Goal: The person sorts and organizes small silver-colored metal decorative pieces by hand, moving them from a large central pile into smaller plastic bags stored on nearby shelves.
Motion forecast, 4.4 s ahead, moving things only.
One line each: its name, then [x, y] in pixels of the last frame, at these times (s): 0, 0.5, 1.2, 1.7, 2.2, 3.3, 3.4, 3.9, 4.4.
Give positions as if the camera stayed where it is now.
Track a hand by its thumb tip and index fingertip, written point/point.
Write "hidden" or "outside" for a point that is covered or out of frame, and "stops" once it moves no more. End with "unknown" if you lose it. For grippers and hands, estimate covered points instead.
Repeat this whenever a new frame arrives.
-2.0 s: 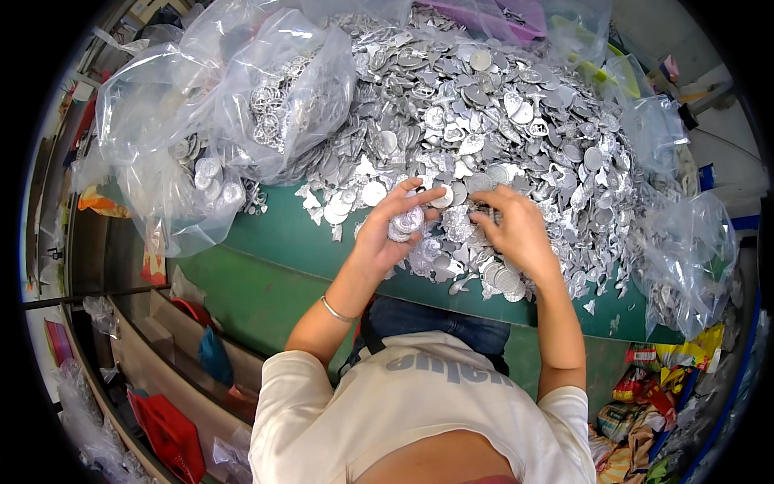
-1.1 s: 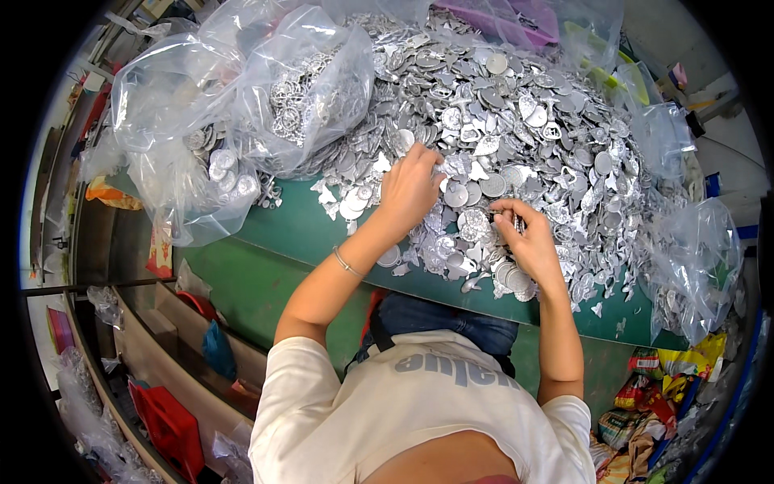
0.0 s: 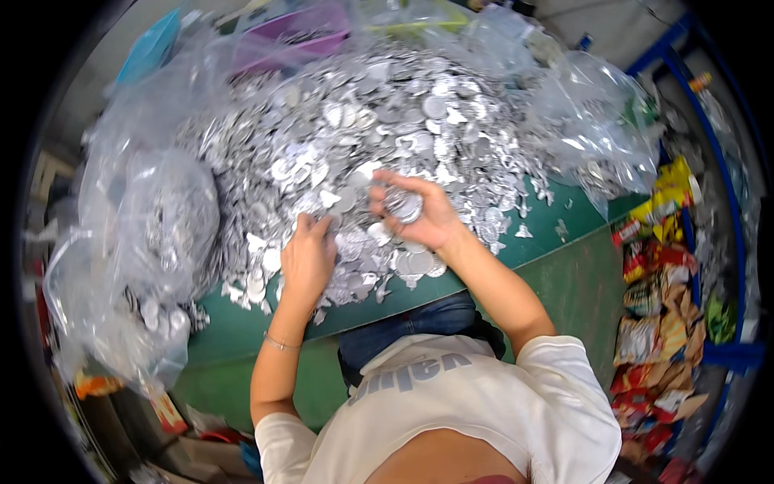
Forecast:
handful of silver metal discs: hidden hidden hidden hidden hidden hidden hidden [331, 276] [326, 293]
small stack of silver discs: [403, 206] [425, 221] [404, 240] [406, 239] [450, 235] [430, 237] [419, 235] [414, 228] [432, 224]
left hand: [329, 239]/[328, 220] [330, 232]/[328, 220] [298, 227]/[305, 222] [340, 249]/[335, 234] [352, 255]/[332, 233] [332, 262]/[336, 253] [329, 262]/[332, 248] [339, 264]/[337, 252] [331, 267]/[336, 256]
right hand: [398, 178]/[374, 175] [423, 196]/[399, 192] [397, 225]/[387, 211] [411, 225]/[399, 208] [448, 213]/[442, 210] [425, 230]/[414, 215] [410, 232]/[400, 221] [390, 236]/[388, 219] [427, 207]/[420, 213]

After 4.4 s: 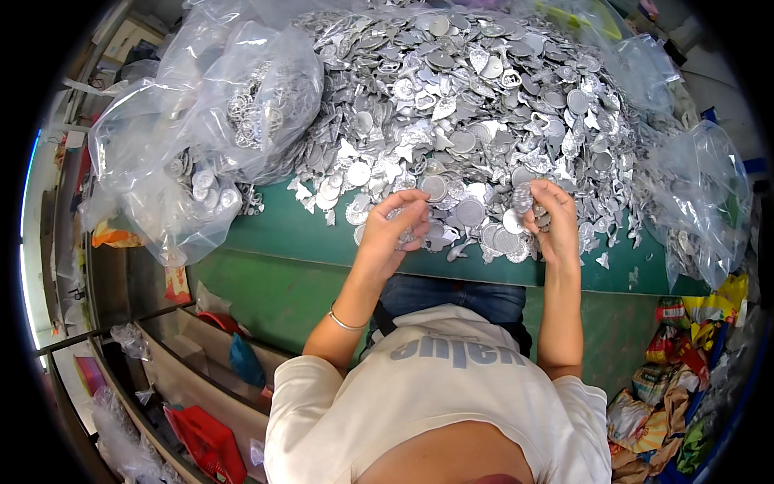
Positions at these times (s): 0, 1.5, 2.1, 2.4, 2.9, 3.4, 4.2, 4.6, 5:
handful of silver metal discs: [403, 227] [392, 211] [206, 206] [308, 226] [376, 238] [376, 242] [367, 257] [369, 255] [352, 240]
left hand: [420, 204]/[428, 195] [384, 196]/[402, 184] [189, 207]/[196, 182] [285, 212]/[309, 191] [353, 220]/[370, 209] [339, 222]/[364, 214] [331, 234]/[358, 220] [338, 229]/[360, 217] [335, 219]/[344, 204]
right hand: [535, 189]/[525, 192] [381, 243]/[383, 185] [385, 240]/[375, 221] [369, 221]/[360, 199] [384, 195]/[383, 193] [374, 206]/[370, 201] [372, 207]/[374, 186] [370, 223]/[365, 209] [329, 259]/[318, 231]

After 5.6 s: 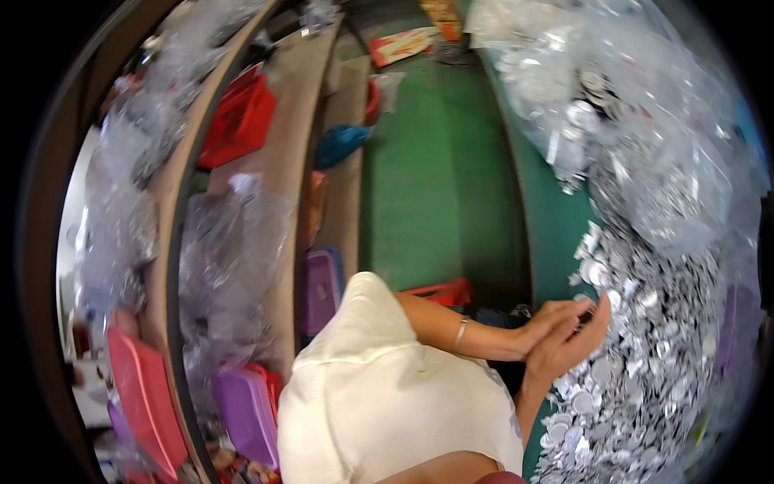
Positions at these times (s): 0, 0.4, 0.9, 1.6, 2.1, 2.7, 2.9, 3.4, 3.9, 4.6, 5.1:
handful of silver metal discs: [580, 319] [574, 321] [592, 96] [562, 92] hidden hidden hidden hidden hidden hidden hidden
clear plastic bag of discs: [580, 103] [580, 103] [580, 103] [580, 103] [562, 76] [578, 99] [578, 99] [587, 84] [592, 89] [600, 77] [600, 77]
left hand: [583, 311]/[591, 319] [585, 297]/[590, 307] [584, 65]/[592, 73] [567, 65]/[567, 74] [572, 78]/[559, 58] [573, 267]/[587, 260] [506, 107]/[493, 112] [538, 32]/[552, 39] [586, 45]/[574, 27] [553, 333]/[582, 315] [570, 317]/[588, 311]
right hand: [577, 313]/[606, 295] [594, 336]/[612, 310] [580, 318]/[597, 306] [577, 318]/[580, 309] [571, 317]/[573, 309] [591, 344]/[603, 339] [592, 339]/[602, 334] [597, 337]/[601, 332] [593, 347]/[596, 343] [560, 356]/[577, 347] [597, 409]/[602, 411]

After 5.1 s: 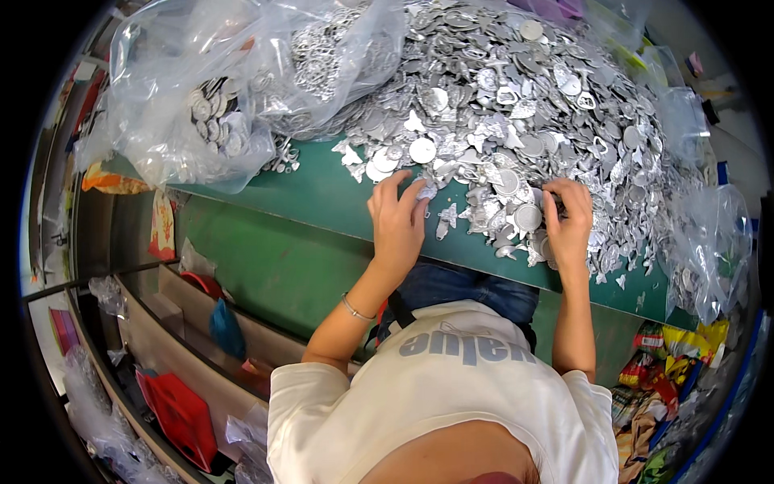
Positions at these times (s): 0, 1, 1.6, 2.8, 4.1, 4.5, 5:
handful of silver metal discs: hidden hidden hidden hidden [581, 215] [594, 196] [609, 173]
small stack of silver discs: hidden hidden hidden [599, 273] [639, 259] [647, 214] [654, 232]
left hand: [425, 204]/[424, 183] [392, 180]/[399, 163] [527, 207]/[551, 184] [555, 240]/[573, 239] [598, 230]/[601, 220] [601, 185]/[611, 189] [625, 183]/[625, 179]
right hand: [546, 197]/[550, 192] [550, 168]/[571, 147] [581, 213]/[590, 207] [598, 271]/[608, 267] [642, 260]/[641, 256] [639, 202]/[634, 205] [663, 227]/[657, 216]

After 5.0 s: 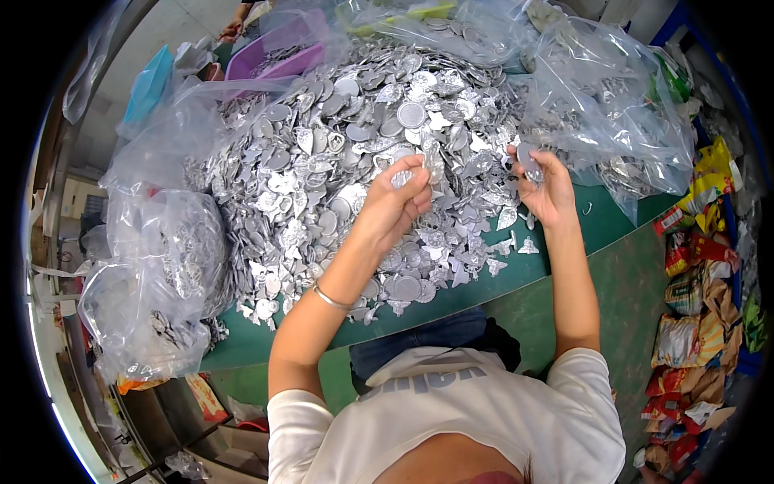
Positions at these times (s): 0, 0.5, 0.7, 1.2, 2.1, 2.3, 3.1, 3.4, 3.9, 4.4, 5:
handful of silver metal discs: [403, 179] [420, 225] [423, 232] [427, 248] [417, 257] [419, 260] [432, 244] [421, 239] [388, 237] [376, 249] [378, 269]
small stack of silver discs: [530, 165] [514, 184] [530, 190] [514, 183] [484, 172] [514, 172] hidden hidden hidden hidden hidden
small stack of silver discs: hidden hidden hidden hidden hidden hidden hidden hidden [497, 158] [464, 161] [417, 166]
left hand: [425, 171]/[430, 162] [429, 209]/[440, 201] [429, 209]/[442, 210] [438, 212]/[453, 206] [426, 232]/[439, 224] [431, 233]/[441, 224] [414, 205]/[442, 197] [407, 202]/[419, 203] [379, 196]/[394, 208] [367, 215]/[379, 222] [368, 236]/[380, 242]
right hand: [535, 151]/[521, 145] [522, 170]/[503, 158] [523, 160]/[512, 154] [486, 161]/[497, 163] [477, 171]/[488, 183] [520, 154]/[512, 158] [426, 243]/[423, 213] [466, 146]/[475, 141] [496, 149]/[496, 152] [409, 163]/[420, 157] [387, 168]/[387, 167]

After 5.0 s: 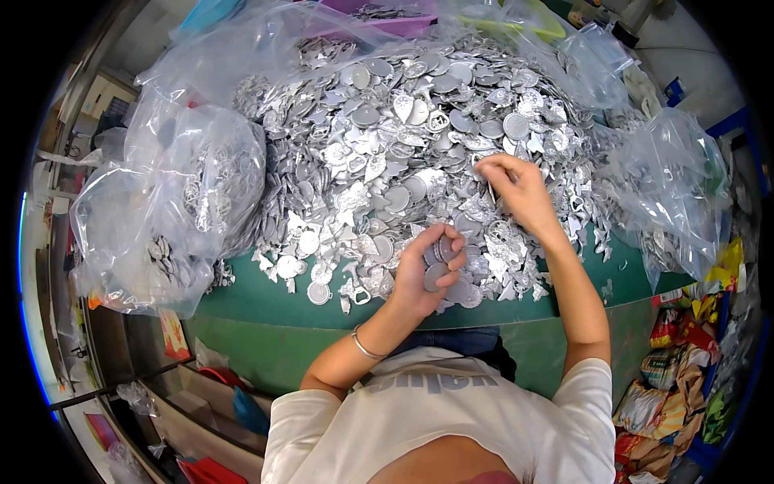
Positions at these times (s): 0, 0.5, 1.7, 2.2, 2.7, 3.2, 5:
handful of silver metal discs: [438, 263] [434, 266] [401, 277] [388, 273] [384, 267] [379, 261] [339, 196]
small stack of silver discs: [508, 177] hidden hidden [422, 120] [410, 74] [450, 87] [382, 176]
left hand: [437, 227]/[449, 236] [434, 233]/[445, 241] [395, 243]/[409, 249] [380, 239]/[392, 244] unknown
right hand: [480, 167]/[476, 166] [471, 168]/[467, 161] [373, 122]/[378, 110] [413, 92]/[411, 94] [383, 78]/[393, 76] [444, 61]/[432, 64] [358, 175]/[369, 180]

